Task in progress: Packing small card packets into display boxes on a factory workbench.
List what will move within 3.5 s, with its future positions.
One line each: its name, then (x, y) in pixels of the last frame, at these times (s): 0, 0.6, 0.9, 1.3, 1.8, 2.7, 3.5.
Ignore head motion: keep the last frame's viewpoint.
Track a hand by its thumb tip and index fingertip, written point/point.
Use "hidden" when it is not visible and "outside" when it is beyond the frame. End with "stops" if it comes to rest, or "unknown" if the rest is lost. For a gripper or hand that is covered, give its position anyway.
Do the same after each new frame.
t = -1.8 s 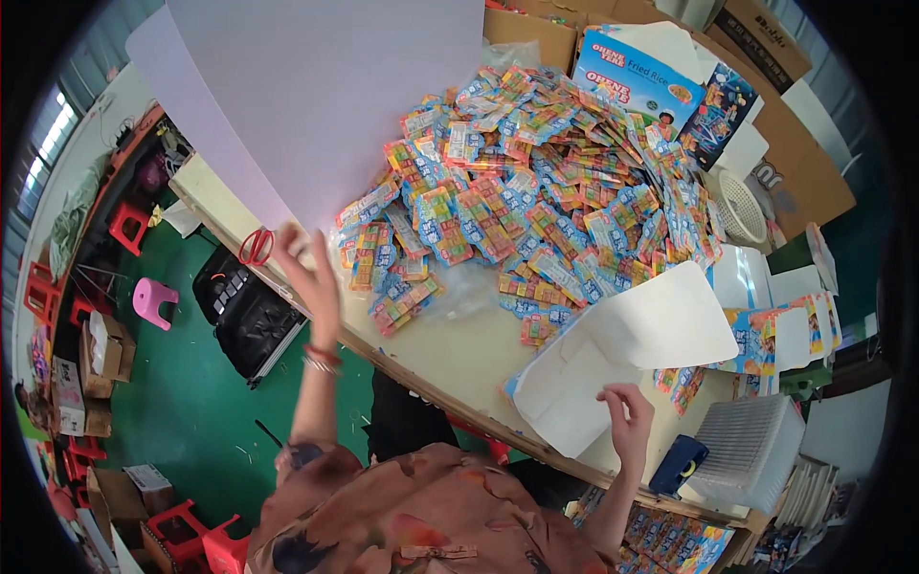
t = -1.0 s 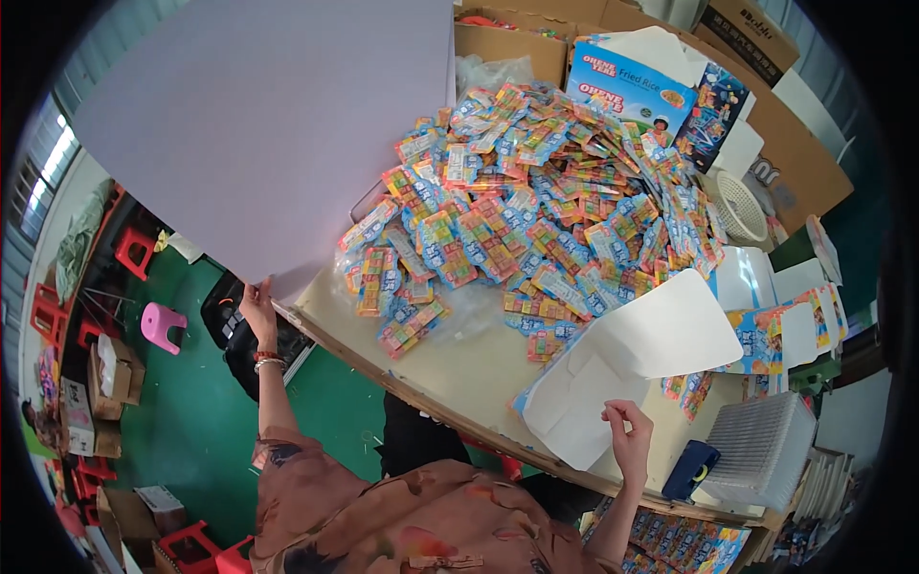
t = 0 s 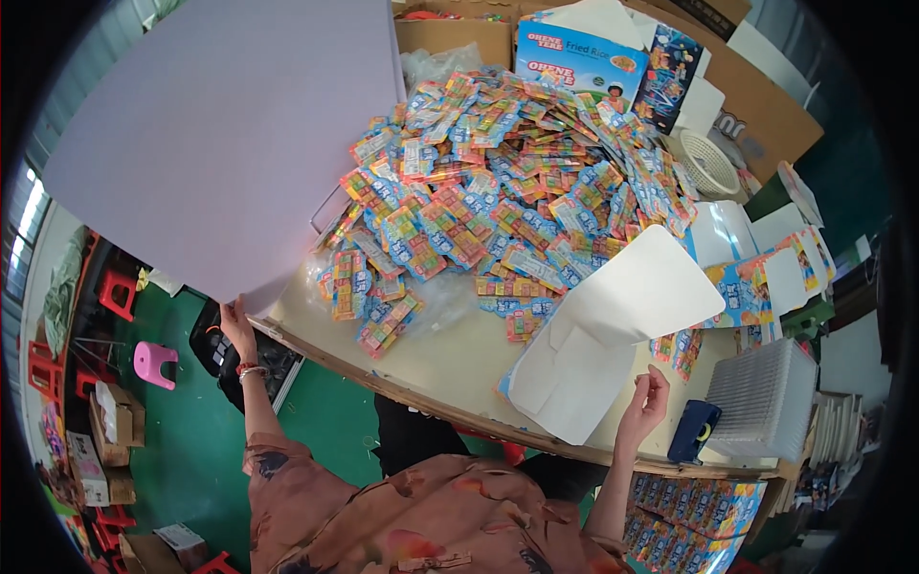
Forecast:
large lavender board: (230, 151) (245, 131) stops
open white display box: (596, 337) (600, 339) (596, 330) (681, 352) stops
left hand: (237, 298)/(231, 293) (236, 300)/(212, 303) (389, 314)/(378, 290) (539, 378)/(552, 359) (294, 303)/(259, 298) (325, 303)/(314, 284) (434, 238)/(421, 212)
right hand: (645, 380)/(650, 370) (612, 381)/(636, 363) (613, 378)/(632, 354) (686, 396)/(700, 378) (702, 400)/(711, 392) (537, 418)/(532, 403) (486, 225)/(494, 215)

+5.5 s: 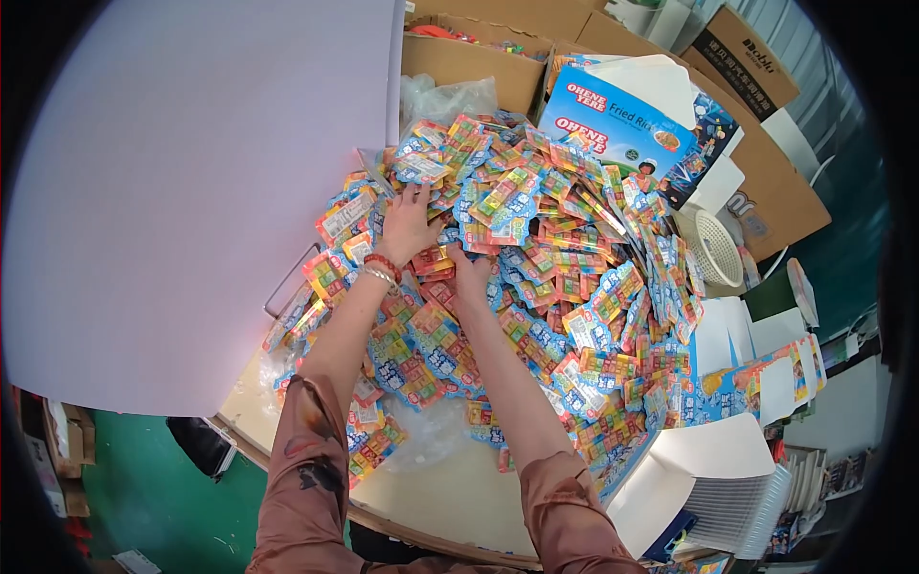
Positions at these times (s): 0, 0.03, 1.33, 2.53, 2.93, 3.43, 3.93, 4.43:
stack of colorful card packets: (438, 261) (439, 262) (519, 358) (492, 413) (494, 401) (480, 399) (472, 383) (484, 387)
left hand: (432, 221)/(425, 178) (435, 224)/(425, 178) (495, 342)/(500, 290) (487, 403)/(474, 363) (478, 391)/(478, 358) (453, 392)/(420, 367) (471, 333)/(456, 299) (491, 346)/(463, 325)
right hand: (449, 246)/(455, 247) (448, 246)/(454, 247) (519, 353)/(523, 337) (509, 388)/(521, 370) (508, 373)/(517, 356) (501, 363)/(511, 353) (493, 365)/(504, 349) (480, 389)/(506, 360)

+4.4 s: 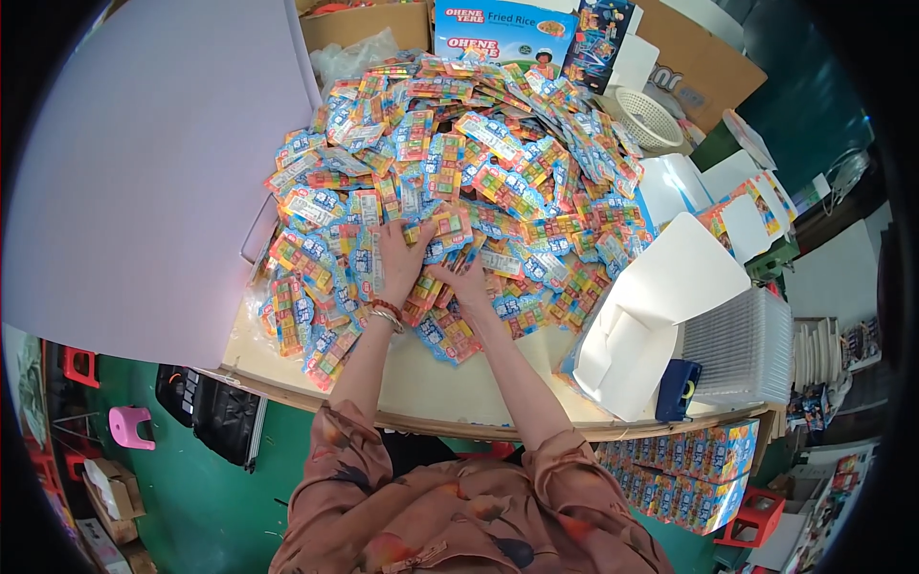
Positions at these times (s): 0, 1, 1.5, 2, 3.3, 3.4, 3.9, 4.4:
stack of colorful card packets: (438, 270) (477, 339) (486, 350) (476, 349) (498, 379) (494, 380) (505, 381) (503, 375)
left hand: (433, 231)/(407, 224) (463, 326)/(446, 306) (481, 363)/(462, 321) (467, 376)/(457, 300) (465, 406)/(491, 346) (467, 409)/(491, 346) (466, 416)/(494, 347) (458, 396)/(493, 340)
right hand: (432, 268)/(451, 241) (495, 352)/(504, 329) (502, 360)/(511, 337) (482, 376)/(484, 350) (509, 403)/(520, 374) (491, 405)/(504, 382) (552, 409)/(559, 391) (502, 421)/(489, 403)

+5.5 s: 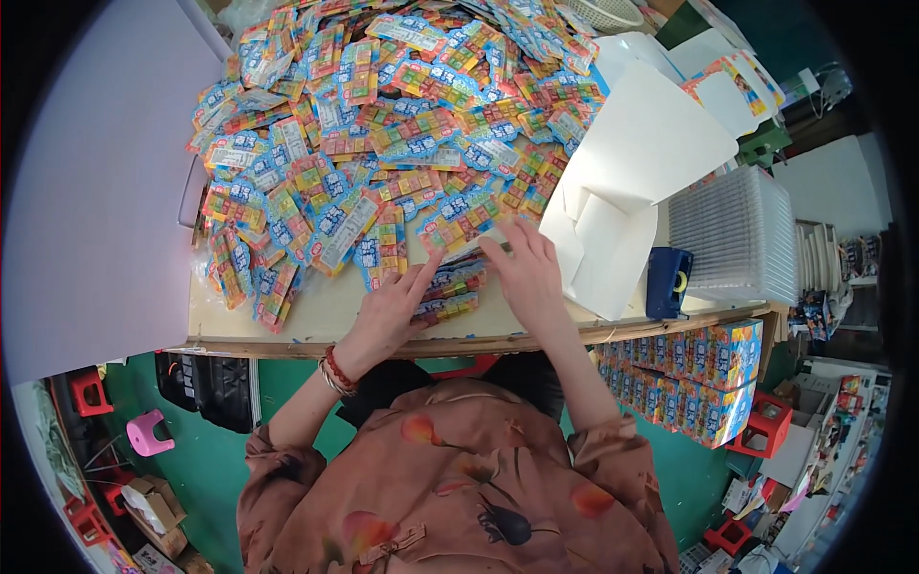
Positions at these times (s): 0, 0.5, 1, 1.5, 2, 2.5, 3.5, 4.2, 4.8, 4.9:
stack of colorful card packets: (452, 287) (452, 289) (449, 287) (427, 293) (437, 294) (443, 293) (444, 284) (451, 276) (444, 287) (444, 284)
left hand: (424, 324)/(436, 249) (422, 328)/(437, 262) (427, 312)/(435, 251) (426, 319)/(364, 263) (435, 326)/(399, 252) (430, 314)/(424, 254) (438, 309)/(398, 236) (438, 306)/(404, 233) (432, 318)/(402, 247) (431, 320)/(404, 248)
right hand: (500, 260)/(491, 244) (508, 220)/(487, 208) (449, 251)/(450, 255) (458, 304)/(436, 266) (461, 300)/(450, 283) (488, 249)/(482, 235) (452, 250)/(456, 214) (544, 234)/(523, 211) (499, 274)/(482, 249) (501, 268)/(480, 251)

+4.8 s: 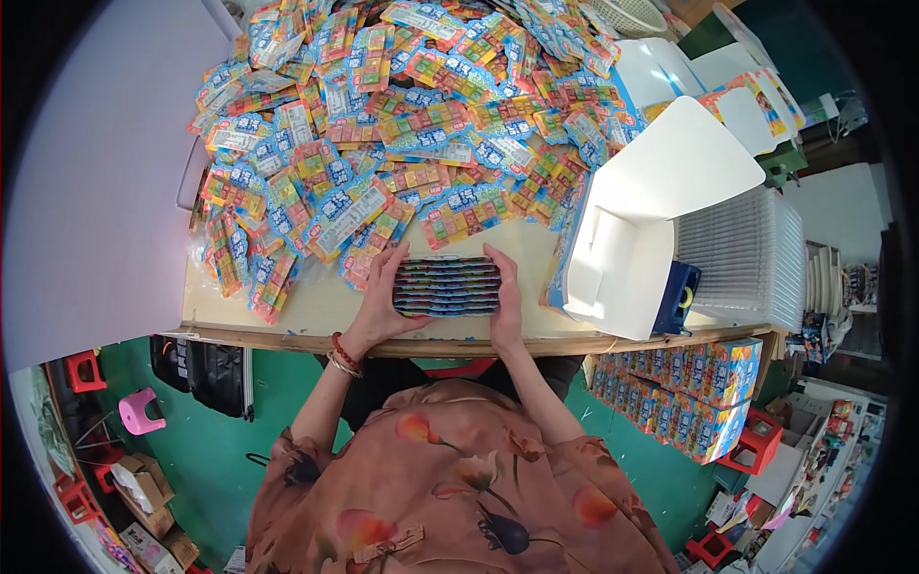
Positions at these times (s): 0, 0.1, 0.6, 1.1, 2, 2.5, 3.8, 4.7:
stack of colorful card packets: (447, 286) (447, 283) (433, 298) (439, 296) (422, 279) (433, 292) stops
colorful card packet: (465, 214) (465, 214) (458, 216) (443, 250) hidden hidden hidden hidden
left hand: (432, 316)/(406, 242) (431, 318)/(408, 243) (417, 329)/(404, 259) (423, 329)/(406, 253) (408, 311)/(387, 232) (426, 328)/(380, 237) (419, 330)/(389, 240) (418, 334)/(383, 239)
right hand: (504, 277)/(488, 248) (506, 270)/(486, 251) (485, 231)/(488, 225) (509, 252)/(495, 229) (465, 245)/(460, 238) (501, 279)/(491, 237) (485, 295)/(488, 260) (486, 291)/(489, 250)

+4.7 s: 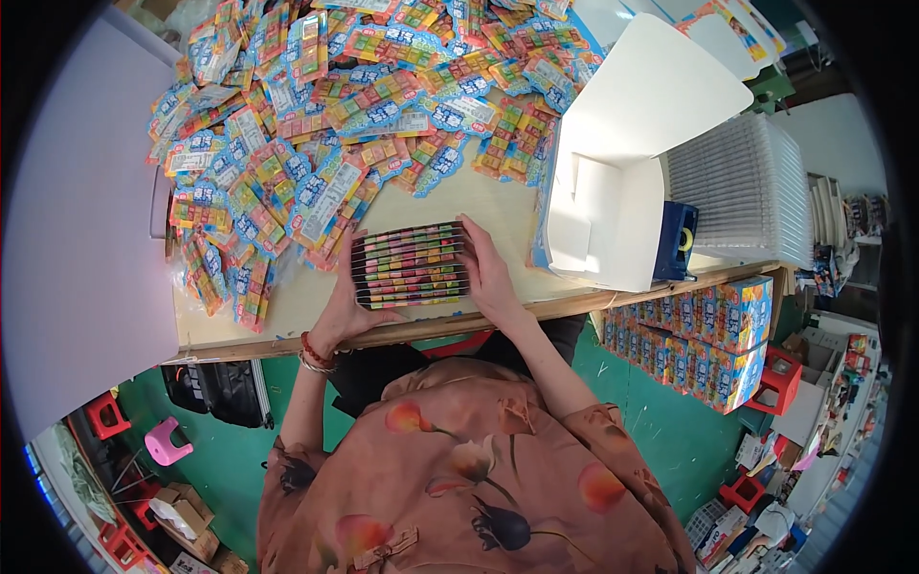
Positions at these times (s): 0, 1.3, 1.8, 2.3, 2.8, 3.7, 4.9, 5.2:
clear plastic tray: hidden hidden hidden (785, 188) (780, 183) (781, 185) hidden (786, 312)
left hand: (404, 316)/(350, 226) (399, 310)/(363, 243) (398, 310)/(363, 246) (395, 308)/(360, 238) (396, 308)/(360, 238) (394, 308)/(355, 237) (397, 311)/(358, 240) (402, 308)/(363, 239)
right hand: (468, 260)/(462, 217) (465, 265)/(459, 219) (487, 281)/(481, 253) (777, 261)/(780, 256) (778, 249)/(778, 245) (780, 253)/(783, 250) unknown

